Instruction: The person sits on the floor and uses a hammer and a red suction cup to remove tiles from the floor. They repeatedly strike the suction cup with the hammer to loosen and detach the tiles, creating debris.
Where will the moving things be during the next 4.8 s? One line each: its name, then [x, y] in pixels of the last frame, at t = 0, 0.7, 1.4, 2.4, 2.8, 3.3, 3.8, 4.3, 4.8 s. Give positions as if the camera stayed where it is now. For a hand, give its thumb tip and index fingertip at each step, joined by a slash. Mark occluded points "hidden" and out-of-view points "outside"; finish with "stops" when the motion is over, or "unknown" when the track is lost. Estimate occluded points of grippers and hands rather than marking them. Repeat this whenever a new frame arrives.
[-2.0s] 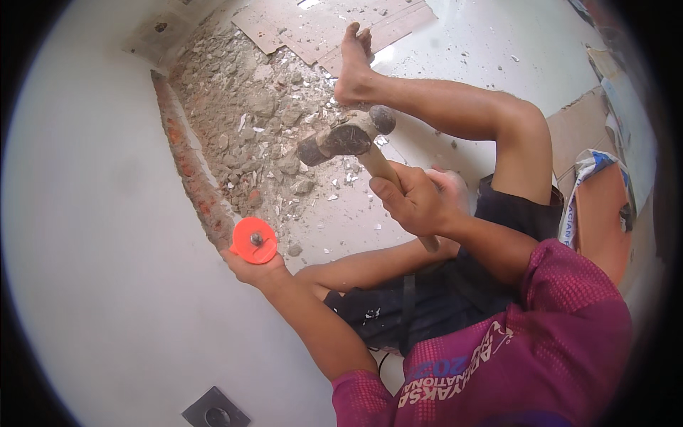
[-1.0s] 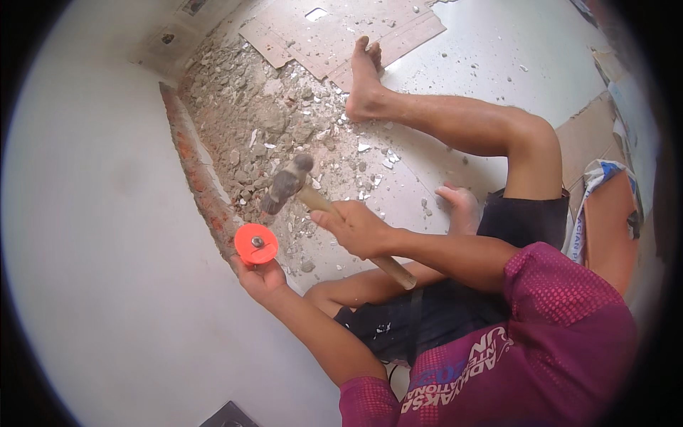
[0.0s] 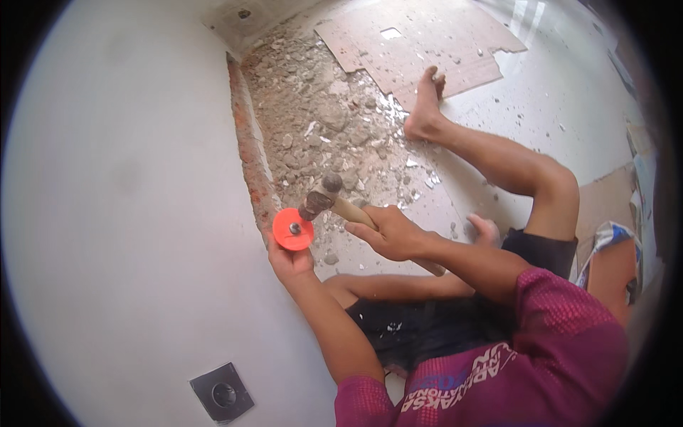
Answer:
ball-peen hammer with wooden handle: [352, 213] [424, 186] [507, 140] [485, 135] [422, 194] [411, 226] [535, 142] [377, 248] [429, 221]
chisel with orange-red hand guard: [291, 232] [336, 229] [310, 238] [302, 235] [301, 234] [308, 230] [317, 244] [305, 246] [309, 238]
left hand: [264, 230]/[276, 217] [313, 226]/[321, 224] [283, 237]/[295, 232] [276, 241]/[288, 235] [275, 243]/[287, 235] [284, 236]/[294, 230] [291, 249]/[301, 241] [285, 253]/[295, 242] [284, 244]/[296, 233]
right hand: [351, 224]/[362, 229] [414, 200]/[420, 210] [502, 142]/[490, 164] [494, 130]/[469, 156] [419, 197]/[421, 225] [411, 226]/[417, 252] [541, 132]/[525, 158] [374, 254]/[377, 268] [418, 228]/[407, 224]

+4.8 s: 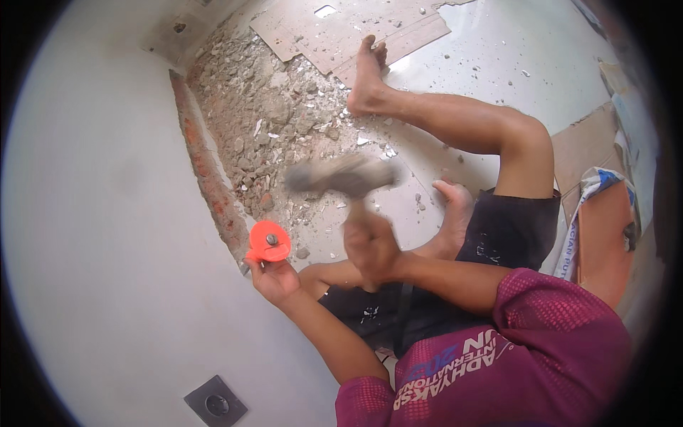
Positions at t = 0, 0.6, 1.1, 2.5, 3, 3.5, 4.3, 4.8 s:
ball-peen hammer with wooden handle: [360, 213] [327, 245] [444, 133] [442, 164] [440, 132] [536, 108] [343, 253] [439, 184]
chisel with orange-red hand guard: [266, 246] [270, 249] [287, 258] [273, 252] [285, 260] [275, 260] stops
left hand: [244, 258]/[253, 244] [247, 259]/[255, 247] [263, 270]/[272, 255] [249, 267]/[259, 252] [261, 274]/[269, 259] [252, 278]/[259, 261] [249, 268]/[256, 253] [250, 272]/[257, 256]
right hand: [344, 226]/[341, 220] [321, 255]/[333, 260] [440, 129]/[442, 160] [454, 152]/[409, 177] [434, 135]/[437, 165] [583, 78]/[534, 86] [339, 266]/[344, 263] [447, 184]/[404, 206]

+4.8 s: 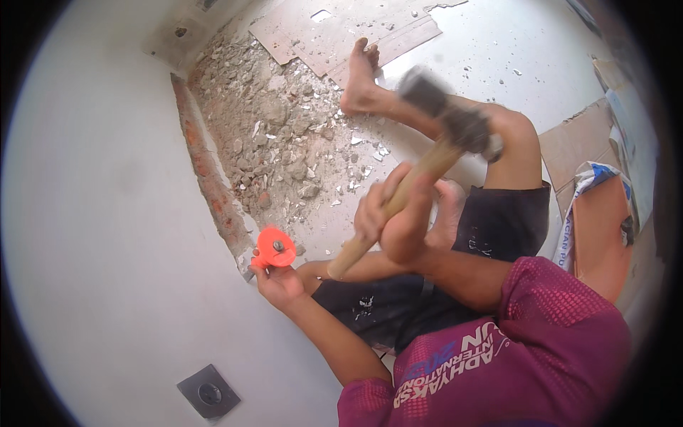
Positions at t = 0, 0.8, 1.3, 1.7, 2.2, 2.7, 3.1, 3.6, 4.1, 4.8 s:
ball-peen hammer with wooden handle: [424, 174] [472, 108] [333, 258] [424, 156] [395, 170] [401, 167] [454, 91] [447, 108] [365, 200] [335, 234]
chisel with orange-red hand guard: [272, 251] [282, 269] [275, 265] [272, 276] [298, 248] [290, 246] [282, 245] [289, 247] [285, 237] [288, 251]
left hand: [247, 266]/[254, 252] [258, 281]/[267, 267] [251, 276]/[260, 261] [250, 291]/[257, 277] [274, 258]/[280, 248] [273, 251]/[276, 245] [266, 253]/[270, 243] [273, 253]/[277, 246] [267, 245]/[272, 237] [267, 251]/[272, 243]
right hand: [430, 173]/[391, 195] [479, 96]/[464, 129] [329, 265]/[339, 275] [444, 137]/[404, 165] [389, 176]/[396, 199] [393, 171]/[397, 187] [494, 42]/[458, 58] [472, 76]/[435, 102] [357, 201]/[357, 227] [327, 238]/[339, 255]

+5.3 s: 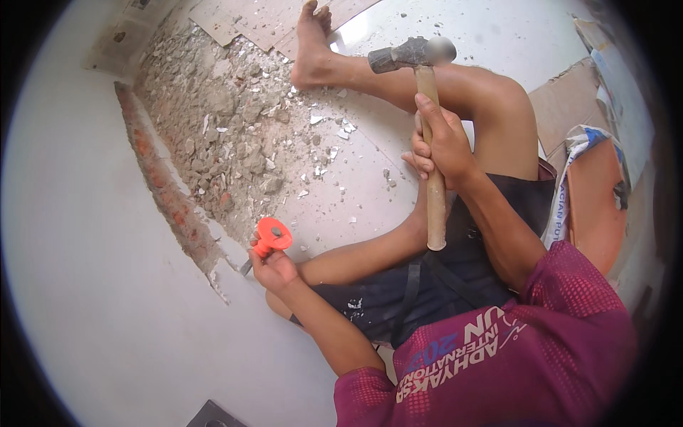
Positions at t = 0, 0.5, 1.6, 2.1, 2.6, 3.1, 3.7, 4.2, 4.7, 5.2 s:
ball-peen hammer with wooden handle: [429, 107] [487, 58] [318, 235] [450, 91] [497, 74] [316, 244] [317, 256] [425, 107] [329, 228] [386, 154]
chisel with orange-red hand guard: [269, 239] [265, 244] [263, 248] [269, 249] [270, 250] [264, 254] [269, 251] [271, 252] [266, 252] [267, 247]
left hand: [248, 252]/[253, 242] [246, 257]/[250, 248] [243, 259]/[248, 248] [247, 262]/[252, 252] [250, 262]/[255, 252] [245, 261]/[250, 250] [248, 263]/[252, 251] [250, 265]/[255, 254] [247, 266]/[251, 253] [246, 261]/[250, 247]
right hand: [421, 96]/[425, 127] [518, 12]/[486, 30] [307, 237]/[325, 254] [447, 74]/[442, 107] [540, 13]/[517, 30] [308, 252]/[325, 266] [307, 262]/[322, 275] [418, 94]/[418, 126] [319, 236]/[328, 255] [375, 152]/[357, 178]

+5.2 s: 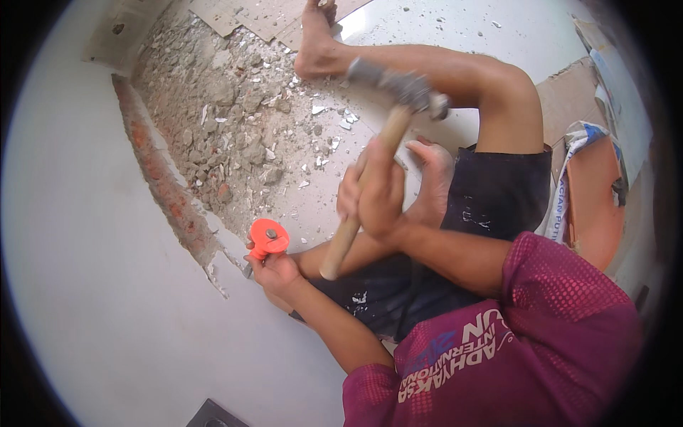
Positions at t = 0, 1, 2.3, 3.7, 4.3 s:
ball-peen hammer with wooden handle: [387, 144] [358, 143] [443, 71] [341, 157] [245, 247]
chisel with orange-red hand guard: [266, 241] [270, 255] [217, 256] [215, 257] [209, 245]
left hand: [244, 257]/[248, 242] [244, 267]/[251, 251] [196, 272]/[202, 257] [198, 279]/[201, 263] [193, 264]/[196, 249]
right hand: [377, 141]/[358, 168] [345, 149]/[354, 168] [450, 70]/[426, 100] [374, 90]/[261, 176] [239, 277]/[259, 253]

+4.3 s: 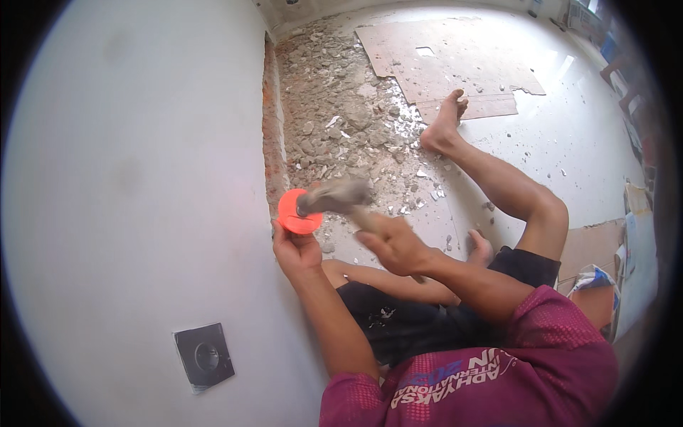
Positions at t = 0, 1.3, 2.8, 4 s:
ball-peen hammer with wooden handle: [369, 222] [485, 209] [475, 118] [473, 96]
chisel with orange-red hand guard: [298, 215] [303, 224] [275, 221] [279, 211]
left hand: [273, 219]/[283, 211] [284, 228]/[291, 219] [261, 238]/[266, 227] [264, 231]/[270, 217]
right hand: [356, 236]/[369, 234] [484, 212]/[482, 233] [519, 59]/[465, 94] outside/[478, 40]

